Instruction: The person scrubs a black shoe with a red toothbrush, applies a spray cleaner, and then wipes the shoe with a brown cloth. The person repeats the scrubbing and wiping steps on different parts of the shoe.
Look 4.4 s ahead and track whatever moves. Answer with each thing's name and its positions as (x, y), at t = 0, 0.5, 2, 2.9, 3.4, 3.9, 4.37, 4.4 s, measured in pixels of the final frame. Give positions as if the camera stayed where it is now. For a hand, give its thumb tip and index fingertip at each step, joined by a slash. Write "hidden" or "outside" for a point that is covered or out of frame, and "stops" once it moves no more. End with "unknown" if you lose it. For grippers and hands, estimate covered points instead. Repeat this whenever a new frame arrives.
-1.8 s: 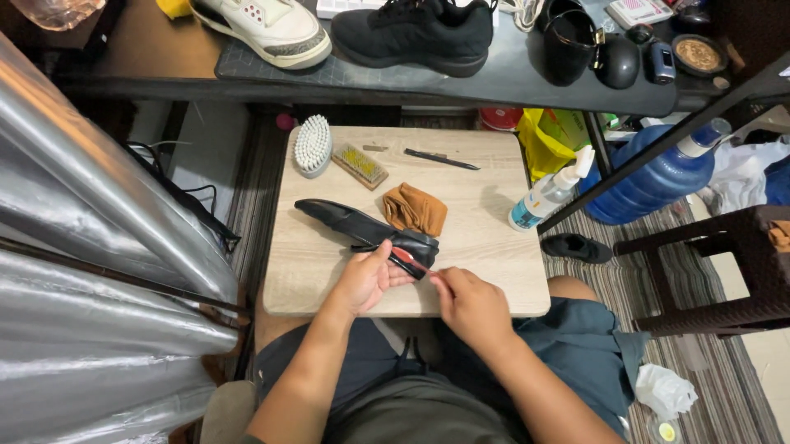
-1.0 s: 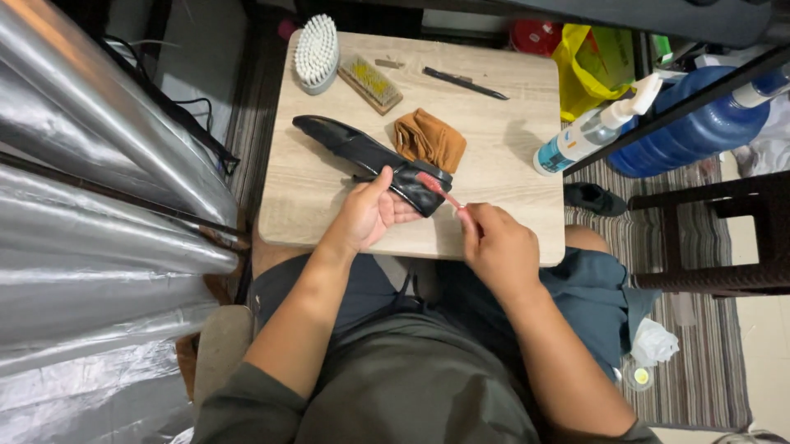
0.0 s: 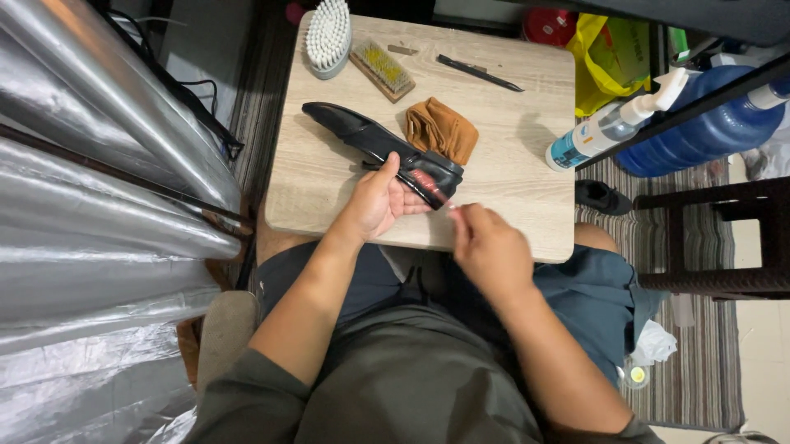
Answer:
red toothbrush: (451, 206) (438, 207) (458, 205) (453, 214) (469, 200) (506, 163) (506, 153) (506, 153)
left hand: (395, 149)/(435, 178) (398, 155)/(431, 179) (392, 152)/(433, 173) (385, 148)/(430, 171) (386, 140)/(429, 160) (373, 145)/(406, 146) stops
right hand: (454, 216)/(466, 223) (443, 220)/(452, 222) (462, 214)/(465, 214) (456, 224)/(460, 222) (474, 211)/(476, 211) (509, 178)/(514, 167) (506, 171)/(518, 164) (504, 171)/(518, 163)

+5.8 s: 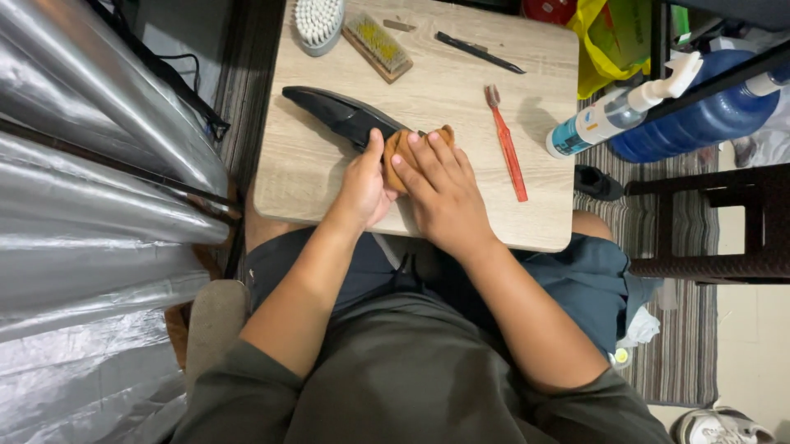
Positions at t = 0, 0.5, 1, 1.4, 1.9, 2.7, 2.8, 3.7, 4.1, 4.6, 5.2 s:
black strapped leather shoe: (360, 122) (364, 127) (358, 124) (368, 120) (396, 146) (391, 145) (391, 145) (392, 141) (400, 147) (394, 138) (402, 151)
brown cloth: (413, 154) (440, 190) (421, 159) (448, 173) (443, 192) (416, 180) (412, 192) (405, 201) (413, 252) (378, 190) (427, 175)
left hand: (376, 128)/(410, 140) (374, 129)/(411, 139) (372, 128)/(410, 140) (386, 141)/(400, 168) (415, 166)/(406, 199) (405, 178)/(411, 170) (397, 177)/(403, 168) (396, 166)/(407, 162) (402, 163)/(402, 173) (366, 141)/(398, 168) (394, 155)/(402, 159)
right hand: (413, 185)/(393, 159) (451, 212)/(437, 192) (420, 180)/(418, 141) (448, 184)/(440, 161) (435, 191)/(432, 176) (405, 190)/(407, 177) (404, 202)/(405, 187) (394, 205)/(402, 178) (413, 258)/(408, 238) (384, 200)/(378, 170) (430, 179)/(427, 160)

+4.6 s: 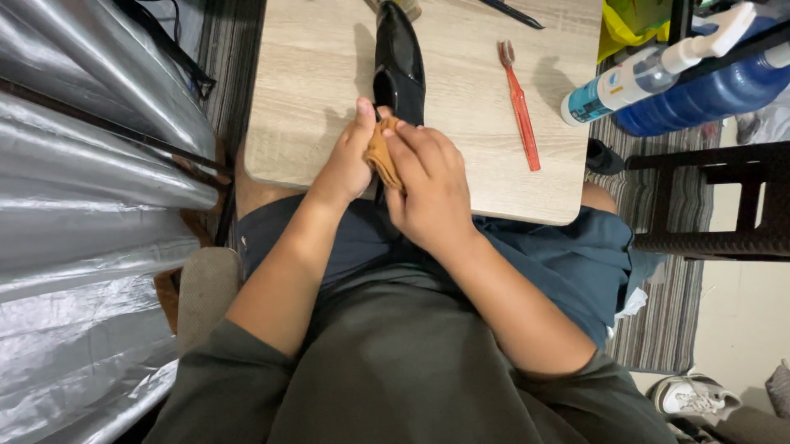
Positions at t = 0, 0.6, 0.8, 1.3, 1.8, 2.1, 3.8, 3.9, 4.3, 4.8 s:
black strapped leather shoe: (402, 96) (409, 112) (403, 140) (405, 101) (412, 98) (441, 97) stops
brown cloth: (385, 154) (444, 138) (400, 99) (418, 150) (492, 166) (493, 175) (483, 171) (469, 189) (493, 196) (488, 176)
left hand: (372, 99)/(406, 131) (401, 116)/(410, 122) (394, 118)/(400, 128) (377, 100)/(401, 91) (399, 143)/(404, 129) (432, 199)/(437, 161) (484, 188)/(473, 116) (482, 193)/(472, 122) (504, 202)/(492, 134) (492, 179)/(475, 119)
right hand: (391, 167)/(386, 132) (444, 144)/(441, 122) (425, 127)/(404, 76) (437, 167)/(411, 134) (508, 150)/(506, 154) (510, 156)/(508, 159) unknown

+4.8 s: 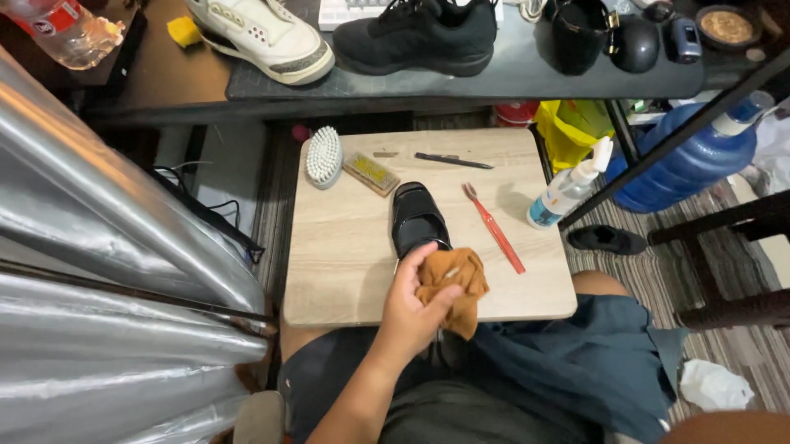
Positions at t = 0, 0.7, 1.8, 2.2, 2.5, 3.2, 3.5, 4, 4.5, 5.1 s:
brown cloth: (454, 286) (455, 287) (459, 288) (495, 315) (486, 298) (470, 288) (470, 289) (479, 337) (474, 328) (482, 330)
left hand: (456, 288)/(435, 248) (463, 311)/(428, 251) (405, 271)/(383, 240) (442, 298)/(410, 229) (449, 300)/(419, 238) (464, 305)/(423, 243) (444, 291)/(438, 264) (462, 314)/(472, 302) (455, 290)/(438, 266) (474, 328)/(452, 311)

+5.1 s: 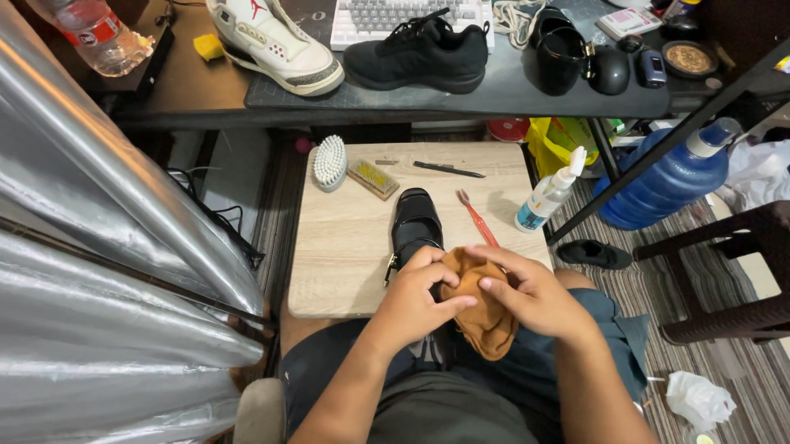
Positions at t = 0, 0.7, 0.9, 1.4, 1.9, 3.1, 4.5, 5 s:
brown cloth: (480, 306) (473, 319) (474, 315) (475, 322) (451, 310) (445, 297) (496, 279) (467, 276)
left hand: (473, 303)/(453, 288) (476, 316)/(466, 305) (477, 320)/(466, 307) (472, 321)/(463, 307) (454, 273)/(441, 250) (411, 259)/(402, 253) (460, 281)/(439, 253) (408, 241)/(408, 255)
right hand: (485, 280)/(472, 249) (480, 316)/(480, 313) (478, 318)/(489, 327) (483, 329)/(500, 328) (478, 306)/(461, 271) (462, 307)/(451, 290) (499, 270)/(499, 257) (474, 282)/(468, 250)

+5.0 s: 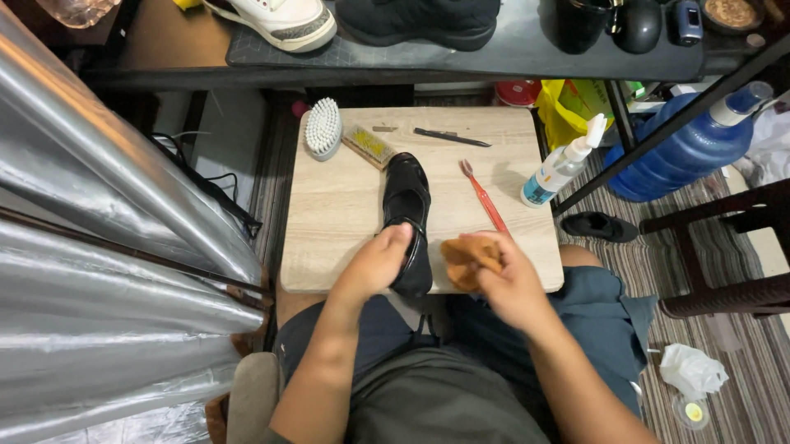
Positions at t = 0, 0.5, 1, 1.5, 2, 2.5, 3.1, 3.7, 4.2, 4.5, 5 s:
black strapped leather shoe: (409, 222) (393, 209) (384, 216) (373, 206) (383, 212) (377, 210) (381, 214) (373, 207) stops
brown cloth: (472, 261) (413, 252) (419, 291) (427, 244) (438, 294) (427, 246) (457, 274) (418, 231) (410, 244) (431, 237) (416, 232)
left hand: (410, 225)/(410, 237) (400, 217)/(407, 228) (385, 211)/(385, 236) (388, 213)/(393, 228) (391, 212)/(397, 227) (393, 213)/(399, 232) (393, 214)/(399, 230) (387, 214)/(397, 226) stops
right hand: (479, 268)/(474, 234) (412, 283)/(393, 257) (424, 320)/(400, 308) (423, 272)/(401, 249) (444, 312)/(421, 302) (427, 267)/(405, 245) (474, 286)/(447, 272) (420, 249)/(409, 231) (411, 263)/(401, 243) (432, 254)/(423, 235) (417, 247)/(409, 230)

